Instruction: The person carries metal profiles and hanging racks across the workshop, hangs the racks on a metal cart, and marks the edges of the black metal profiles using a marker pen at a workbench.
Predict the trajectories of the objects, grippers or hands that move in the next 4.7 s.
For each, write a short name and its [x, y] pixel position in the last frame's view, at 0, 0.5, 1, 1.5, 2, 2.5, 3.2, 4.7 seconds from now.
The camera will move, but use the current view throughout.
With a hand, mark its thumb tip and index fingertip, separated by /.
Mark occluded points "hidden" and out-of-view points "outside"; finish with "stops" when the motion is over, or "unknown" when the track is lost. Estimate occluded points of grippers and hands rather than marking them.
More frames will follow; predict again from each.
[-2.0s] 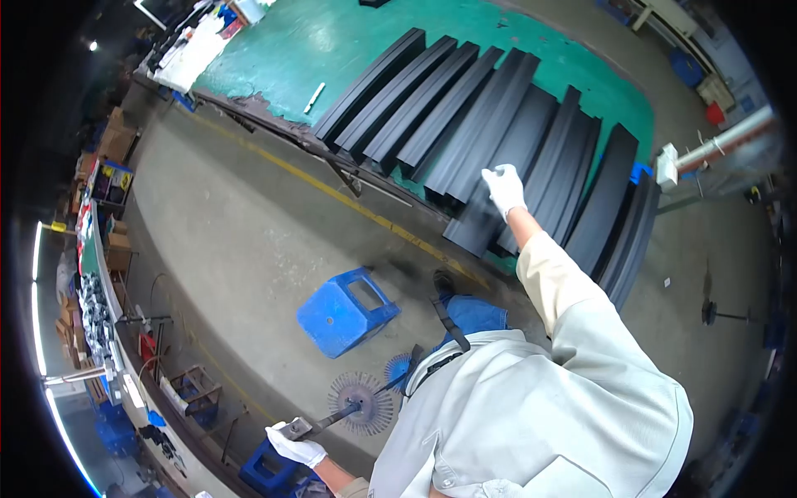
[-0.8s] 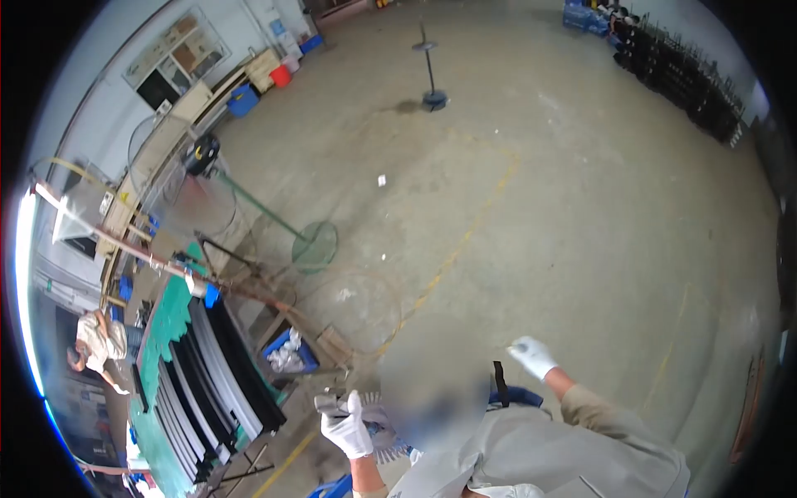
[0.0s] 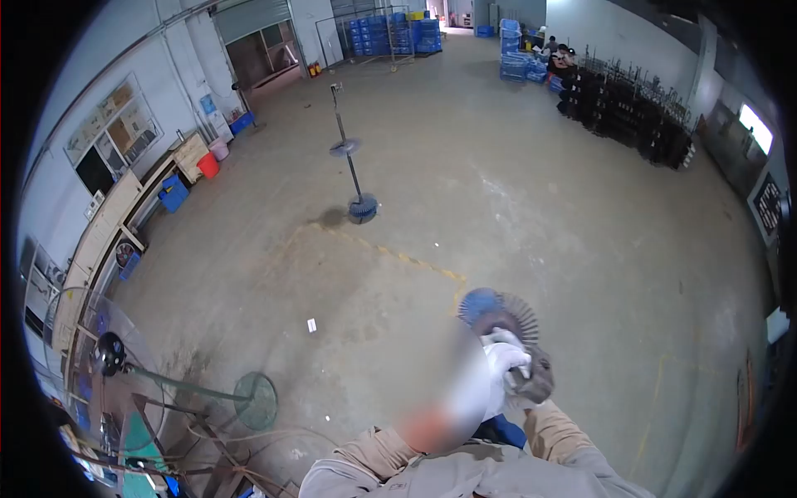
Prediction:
hanging rack with bright blue disc: [508, 330] [541, 291] [506, 206] [481, 173] [451, 116] [445, 98] [423, 78] [374, 39]
hanging rack with dark blue disc: [347, 154] [347, 154] [347, 154] [341, 164] [338, 146] [340, 111] [348, 92] [338, 52]
left hand: [520, 376]/[513, 350] [324, 333]/[328, 345] [335, 163]/[321, 168] [340, 142]/[338, 146] [328, 128]/[331, 133] [331, 97]/[334, 100] [347, 81]/[347, 82] [340, 42]/[339, 43]
right hand: [499, 349]/[495, 344] [535, 274]/[535, 269] [493, 196]/[497, 200] [468, 163]/[468, 164] [446, 105]/[447, 107] [446, 90]/[446, 88] [420, 70]/[422, 70] [372, 34]/[374, 35]

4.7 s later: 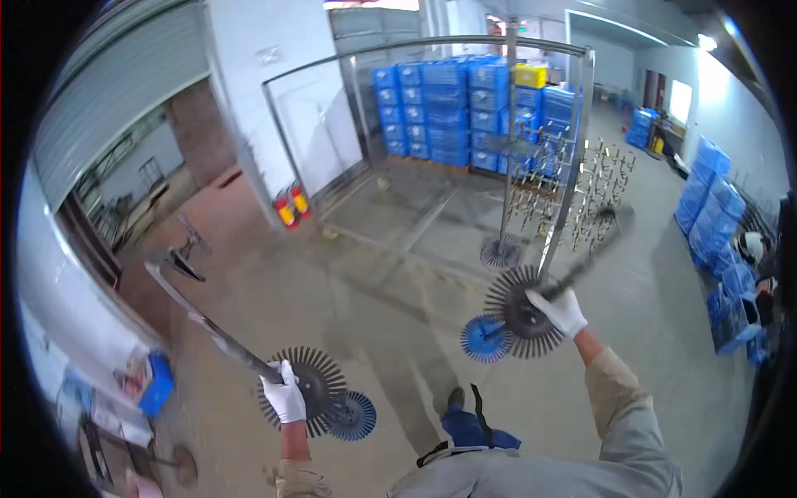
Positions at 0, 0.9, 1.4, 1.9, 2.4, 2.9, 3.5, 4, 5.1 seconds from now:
hanging rack with bright blue disc: [528, 312] [466, 122] [475, 124] [475, 124] hidden hidden hidden hidden hidden
hanging rack with dark blue disc: [299, 388] [350, 167] [399, 130] [421, 124] hidden hidden hidden hidden hidden
left hand: [284, 363]/[280, 367] [352, 146]/[348, 148] [408, 100]/[401, 104] [415, 111]/[409, 115] [554, 285]/[550, 286] [568, 496]/[567, 493] outside unknown
right hand: [534, 296]/[537, 291] [459, 83]/[466, 94] [475, 116]/[486, 109] [401, 465]/[399, 462] [443, 468]/[440, 470] outside unknown

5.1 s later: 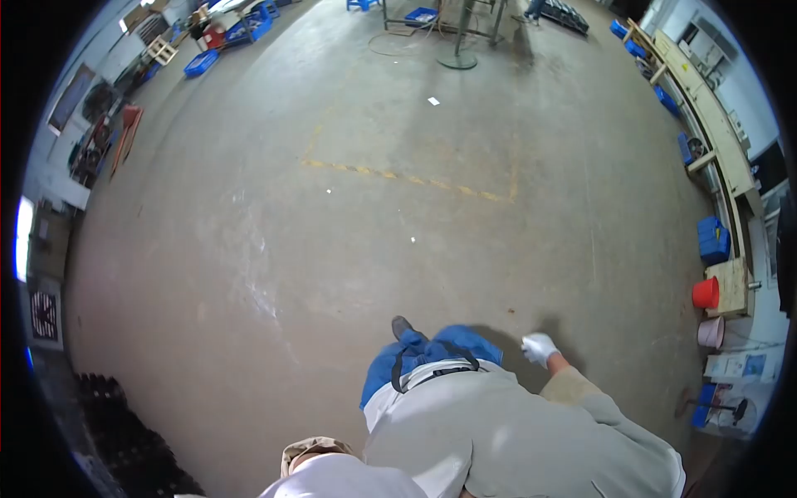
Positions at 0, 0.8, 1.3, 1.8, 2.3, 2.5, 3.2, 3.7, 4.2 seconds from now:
right hand: [524, 337]/[524, 344] [419, 77]/[421, 84] [404, 109]/[405, 113] [364, 8]/[364, 13] [356, 12]/[358, 15] [358, 10]/[357, 13] outside outside outside

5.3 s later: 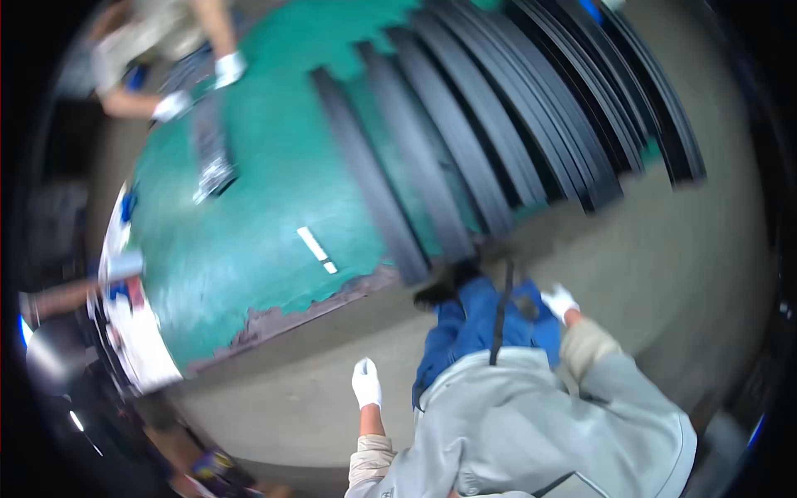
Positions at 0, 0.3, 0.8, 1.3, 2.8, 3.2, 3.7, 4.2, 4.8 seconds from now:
blue plastic stool: [520, 331] [521, 331] [497, 346] [461, 353] hidden hidden hidden hidden hidden
white marker pen: [316, 250] [316, 250] [316, 250] [316, 250] [361, 342] [388, 369] [418, 362] [490, 339] [507, 327]
white marker cap: [330, 268] [330, 268] [330, 268] [330, 268] [353, 338] [372, 379] [398, 372] [366, 343] [317, 292]
left hand: [372, 360]/[370, 358] [321, 294]/[309, 292] [302, 271]/[298, 271] [303, 264]/[286, 260] [362, 346]/[361, 335] [373, 371]/[372, 365] [406, 375]/[402, 374] [338, 315]/[331, 318] [353, 259]/[343, 246]
right hand: [543, 296]/[557, 286] [546, 318]/[565, 319] [522, 328]/[538, 327] [448, 341]/[449, 345] [411, 348]/[408, 332] [395, 371]/[392, 360] [402, 369]/[399, 373] [488, 333]/[479, 323] [499, 315]/[498, 304]

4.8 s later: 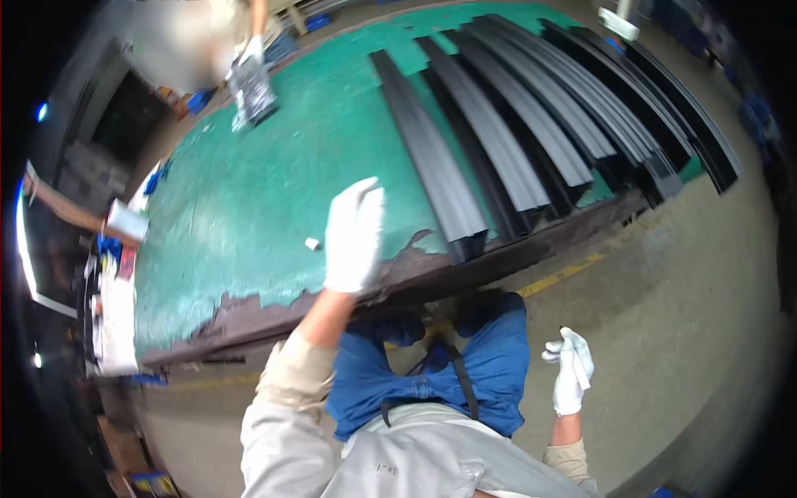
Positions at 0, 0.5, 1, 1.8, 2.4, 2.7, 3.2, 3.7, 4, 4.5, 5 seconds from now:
white marker pen: [577, 364] [547, 369] [485, 346] [546, 235] [507, 326] [523, 347] [431, 329] [367, 240] [366, 234] stops
black metal profile: [430, 149] [430, 149] [430, 149] [428, 147] [421, 145] [384, 168] [342, 161] [335, 129] stops
left hand: [379, 200]/[369, 186] [326, 242]/[319, 225] [457, 347]/[468, 331] [474, 176]/[461, 169] [453, 176]/[448, 185] [376, 203]/[398, 204] [287, 192]/[330, 174] [282, 148]/[309, 133] stops
right hand: [568, 342]/[566, 330] [540, 347]/[538, 336] [479, 346]/[486, 326] [560, 225]/[567, 209] [498, 316]/[515, 296] [518, 334]/[528, 312] [379, 318]/[391, 281] [314, 223]/[314, 200] [315, 219]/[311, 195] stops

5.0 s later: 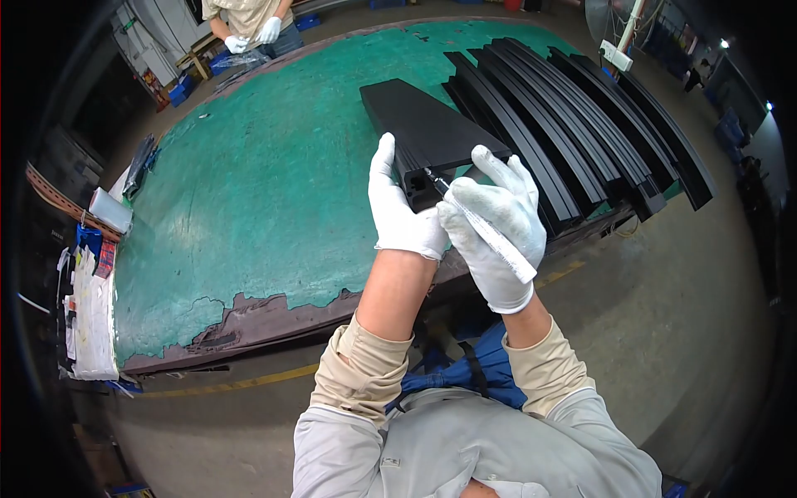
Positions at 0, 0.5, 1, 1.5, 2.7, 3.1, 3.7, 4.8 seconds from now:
white marker pen: [484, 229] [499, 231] [509, 231] [494, 238] [539, 226] [544, 229] [514, 274] [495, 289]
black metal profile: [423, 131] [429, 132] [434, 130] [442, 132] [446, 131] [447, 129] [439, 141] [383, 183]
left hand: [392, 136]/[417, 127] [391, 135]/[411, 132] [388, 137]/[413, 133] [397, 138]/[422, 135] [395, 134]/[423, 127] [391, 136]/[419, 129] [389, 156]/[425, 149] [352, 249]/[357, 245]
right hand: [444, 215]/[459, 189] [460, 208]/[475, 190] [467, 212]/[487, 191] [457, 220]/[475, 195] [514, 209]/[534, 183] [520, 214]/[540, 190] [486, 260]/[520, 232] [477, 289]/[497, 258]

